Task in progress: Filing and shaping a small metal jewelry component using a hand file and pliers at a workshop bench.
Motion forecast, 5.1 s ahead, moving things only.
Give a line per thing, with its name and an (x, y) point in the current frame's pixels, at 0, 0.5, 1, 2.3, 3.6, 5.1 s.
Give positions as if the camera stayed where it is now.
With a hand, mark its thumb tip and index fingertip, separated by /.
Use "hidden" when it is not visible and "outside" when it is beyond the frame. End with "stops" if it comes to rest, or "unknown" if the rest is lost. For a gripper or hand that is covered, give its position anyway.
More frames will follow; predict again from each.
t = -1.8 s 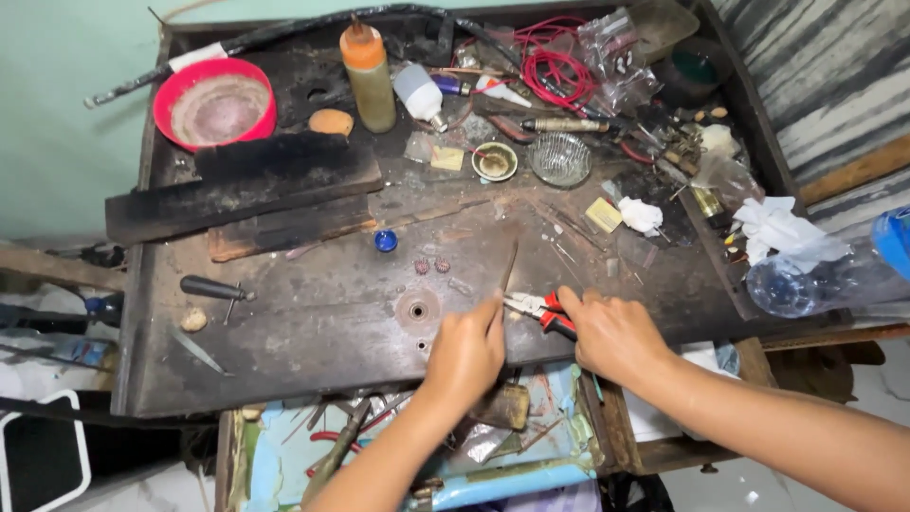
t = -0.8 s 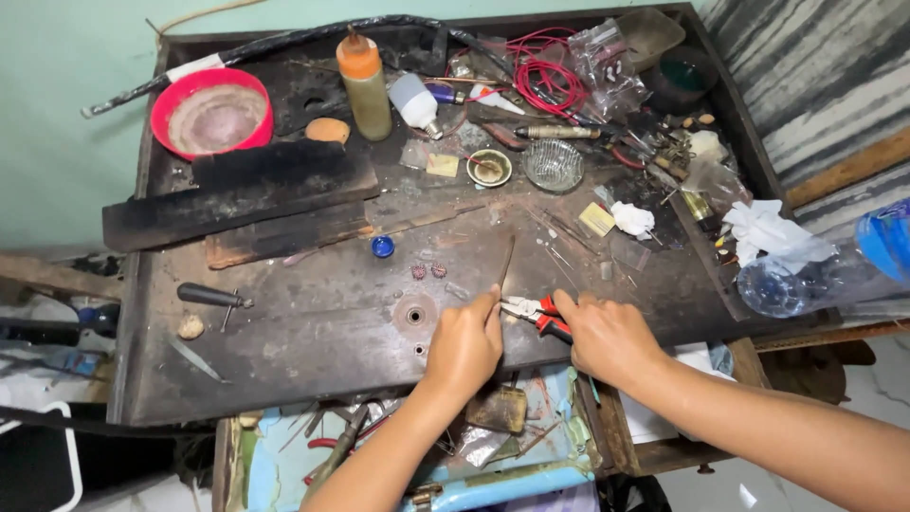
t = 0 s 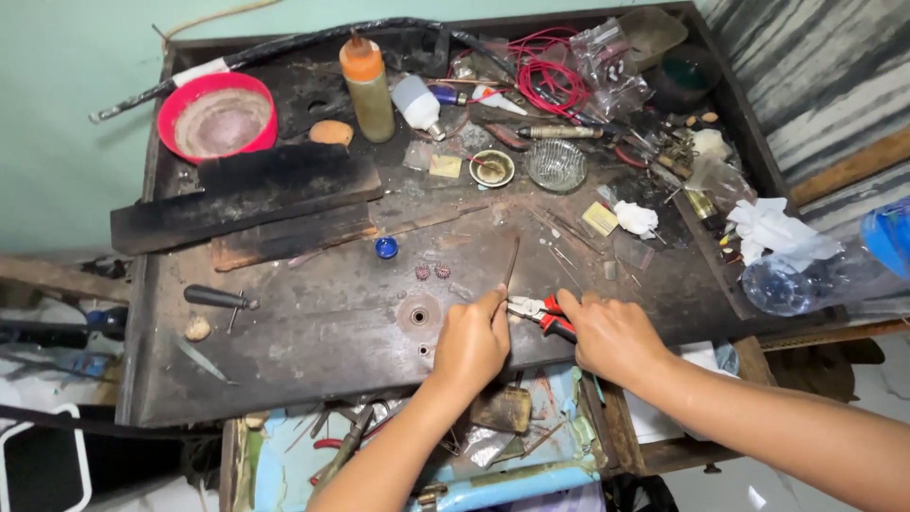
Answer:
metal hand file: (508, 277) (506, 283) (496, 311) (495, 315) (493, 315) (504, 285)
left hand: (497, 309)/(505, 290) (494, 317)/(505, 298) (489, 350)/(496, 338) (480, 360)/(489, 339) (481, 358)/(489, 347) (498, 317)/(502, 309)

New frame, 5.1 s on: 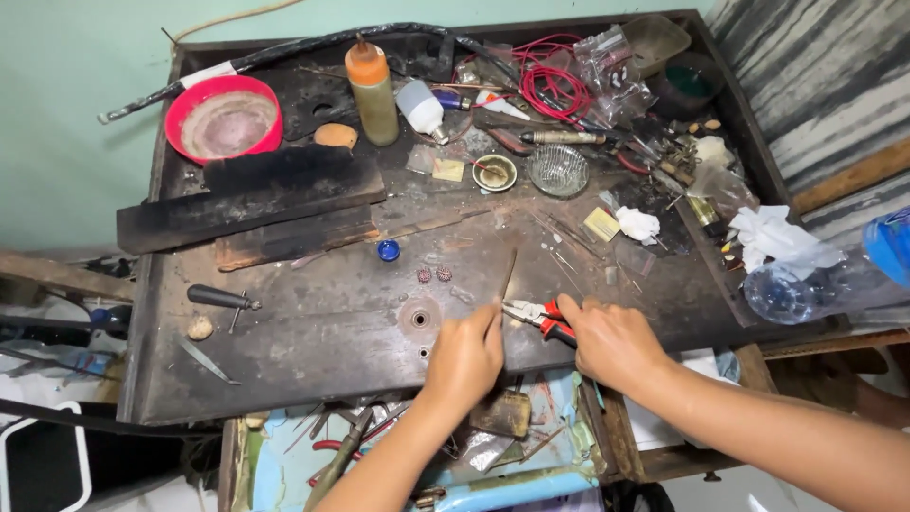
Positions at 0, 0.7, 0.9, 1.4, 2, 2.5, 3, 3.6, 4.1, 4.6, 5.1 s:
metal hand file: (505, 289) (492, 323) (504, 283) (506, 281) (461, 334) (453, 351) (451, 356) (383, 399) (299, 428) (348, 497) outside
red and black pliers: (547, 317) (549, 318) (549, 317) (548, 319) (552, 312) (572, 312) (578, 308) (574, 306) (565, 311) stops
left hand: (499, 321)/(503, 313) (485, 366)/(493, 353) (498, 312)/(502, 301) (497, 306)/(506, 292) (452, 351)/(458, 327) (451, 358)/(457, 333) (451, 359)/(457, 335) (392, 385)/(400, 357) (333, 420)/(320, 408) (340, 495)/(332, 488) (345, 483)/(335, 473)
right hand: (592, 337)/(569, 306) (592, 335)/(569, 304) (591, 336)/(570, 306) (602, 336)/(573, 308) (610, 335)/(583, 306) (628, 336)/(606, 307) (641, 326)/(614, 286) (642, 328)/(610, 292) (628, 334)/(594, 296) (626, 335)/(592, 293) (615, 348)/(591, 290)

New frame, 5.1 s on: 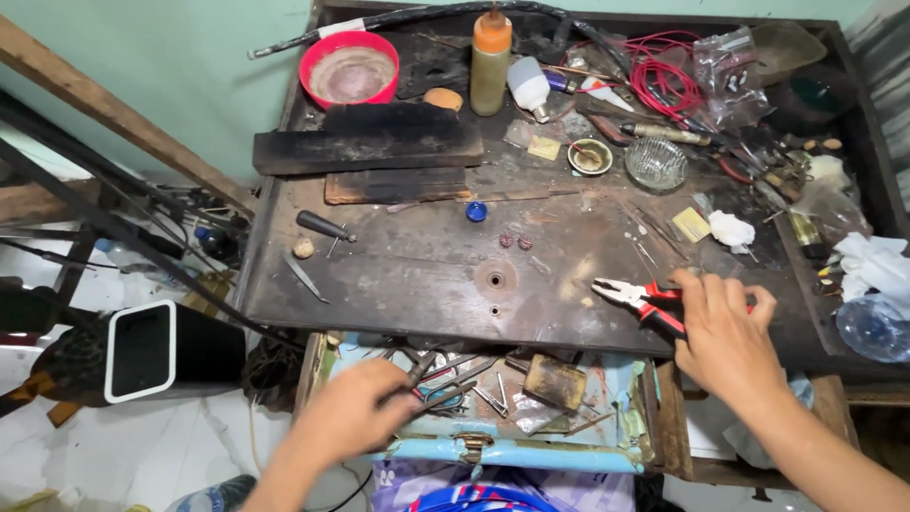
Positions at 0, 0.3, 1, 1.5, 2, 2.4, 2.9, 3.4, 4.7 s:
metal hand file: (434, 400) (453, 429) (453, 429) (453, 429) (453, 429) hidden hidden hidden hidden
red and black pliers: (647, 300) (643, 300) (649, 305) (657, 310) (657, 319) (654, 313) (641, 304) (652, 293) (651, 302)
left hand: (416, 405)/(406, 396) (474, 472)/(463, 452) (471, 411)/(457, 394) (484, 424)/(475, 406) (420, 314)/(416, 290) (462, 446)/(458, 416) (554, 481)/(550, 471) (580, 446)/(583, 446) (584, 284)/(589, 268)
right hand: (689, 345)/(677, 282) (684, 343)/(672, 282) (694, 351)/(682, 287) (709, 351)/(688, 291) (711, 368)/(691, 306) (703, 361)/(687, 300) (691, 346)/(669, 289) (703, 342)/(673, 283) (687, 346)/(673, 292)

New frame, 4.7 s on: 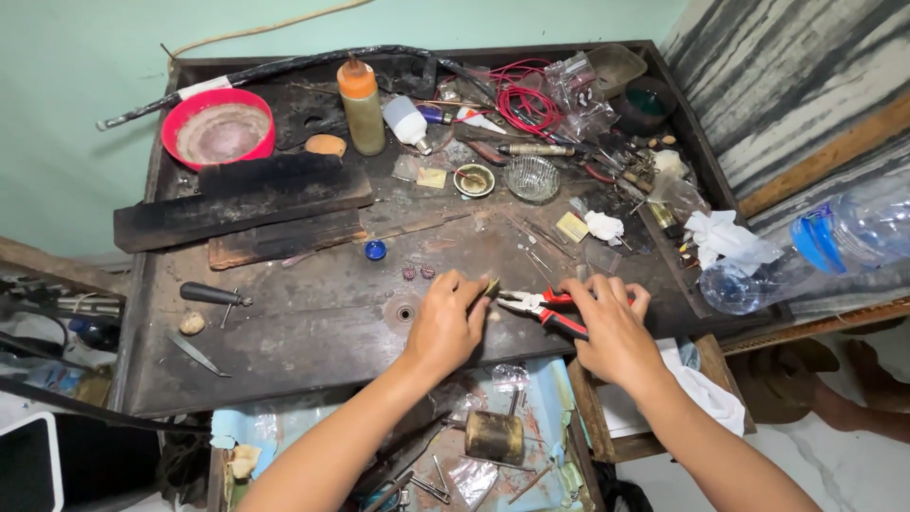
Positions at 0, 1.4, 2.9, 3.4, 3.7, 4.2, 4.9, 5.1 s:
red and black pliers: (546, 307) (560, 331) (637, 286) stops
small brush: (486, 292) (419, 353) (480, 289) (506, 297) (507, 309) (515, 273) (515, 318) (487, 276)
left hand: (484, 303)/(486, 288) (414, 364)/(415, 349) (475, 300)/(474, 286) (489, 305)/(489, 309) (496, 306)/(492, 311) (506, 275)/(506, 283) (504, 318)/(500, 320) (475, 286)/(471, 289)
right hand: (586, 340)/(565, 293) (602, 374)/(568, 339) (519, 299)/(512, 290) (544, 294)/(543, 277) stops

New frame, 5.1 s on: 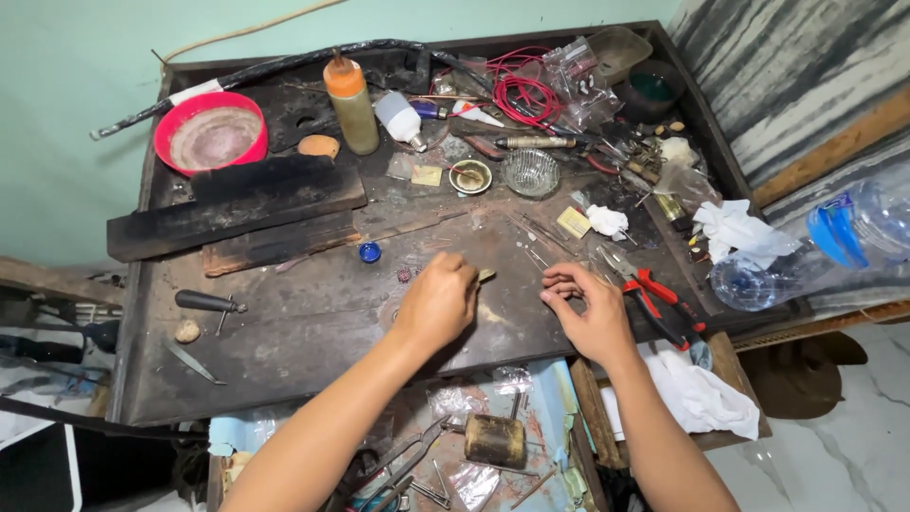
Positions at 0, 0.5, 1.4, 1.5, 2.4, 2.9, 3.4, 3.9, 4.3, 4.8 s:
small brush: (483, 277) (490, 301) (472, 289) (478, 297) (511, 332) (482, 300) (484, 308) (441, 300) (425, 308) (426, 311)
wooden cylinder with metal spindle: (495, 441) (495, 441) (495, 441) (495, 441) (495, 441) (495, 441) (495, 441) (495, 441) (483, 445) outside
left hand: (471, 288)/(467, 291) (484, 320)/(476, 320) (469, 308)/(460, 311) (478, 315)/(470, 318) (497, 327)/(495, 330) (476, 317)/(467, 318) (479, 321)/(473, 316) (436, 311)/(439, 298) (422, 320)/(425, 304) (419, 324)/(422, 308)
right hand: (546, 294)/(545, 275) (541, 298)/(535, 293) (540, 303)/(534, 298) (540, 303)/(534, 298) (548, 294)/(545, 287) (540, 302)/(537, 297) (533, 316)/(530, 311) (504, 405)/(497, 392) (454, 460)/(447, 428) outside

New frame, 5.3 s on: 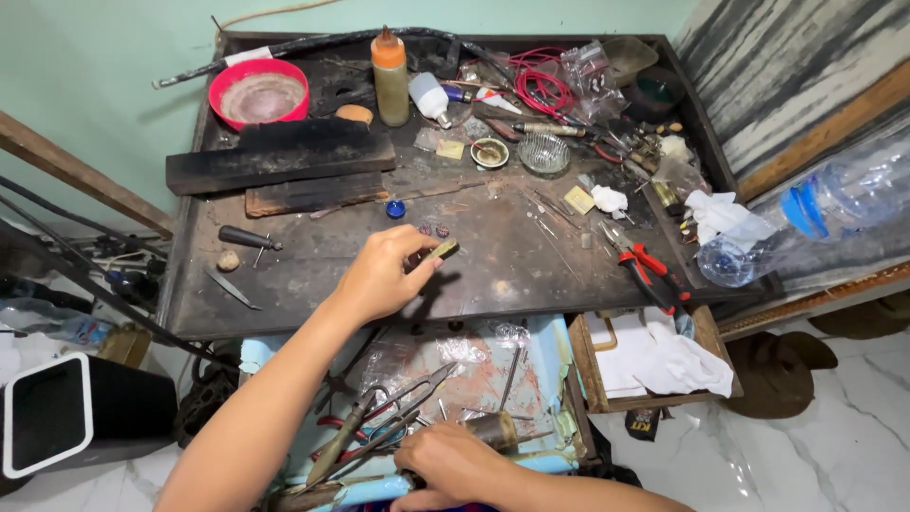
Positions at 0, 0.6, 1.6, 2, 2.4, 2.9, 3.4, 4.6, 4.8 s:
small brush: (442, 250) (432, 253) (420, 267) (411, 268) (407, 265) (417, 267) stops
light blue tool drawer: (409, 410) (411, 429) (414, 421) stops
jeweler's saw frame: hidden (357, 384) (346, 403) (349, 395) (374, 371) stops
left hand: (435, 260)/(439, 247) (425, 261)/(427, 252) (413, 276)/(418, 262) (403, 277)/(408, 263) (398, 275)/(403, 260) (410, 277)/(414, 263) stops
right hand: (388, 509)/(422, 471) outside (326, 379)/(341, 336) (338, 359)/(362, 351) (403, 315)/(418, 325) (434, 332)/(450, 339) (454, 409)/(443, 378) (485, 356)/(498, 333) (485, 365)/(466, 368)

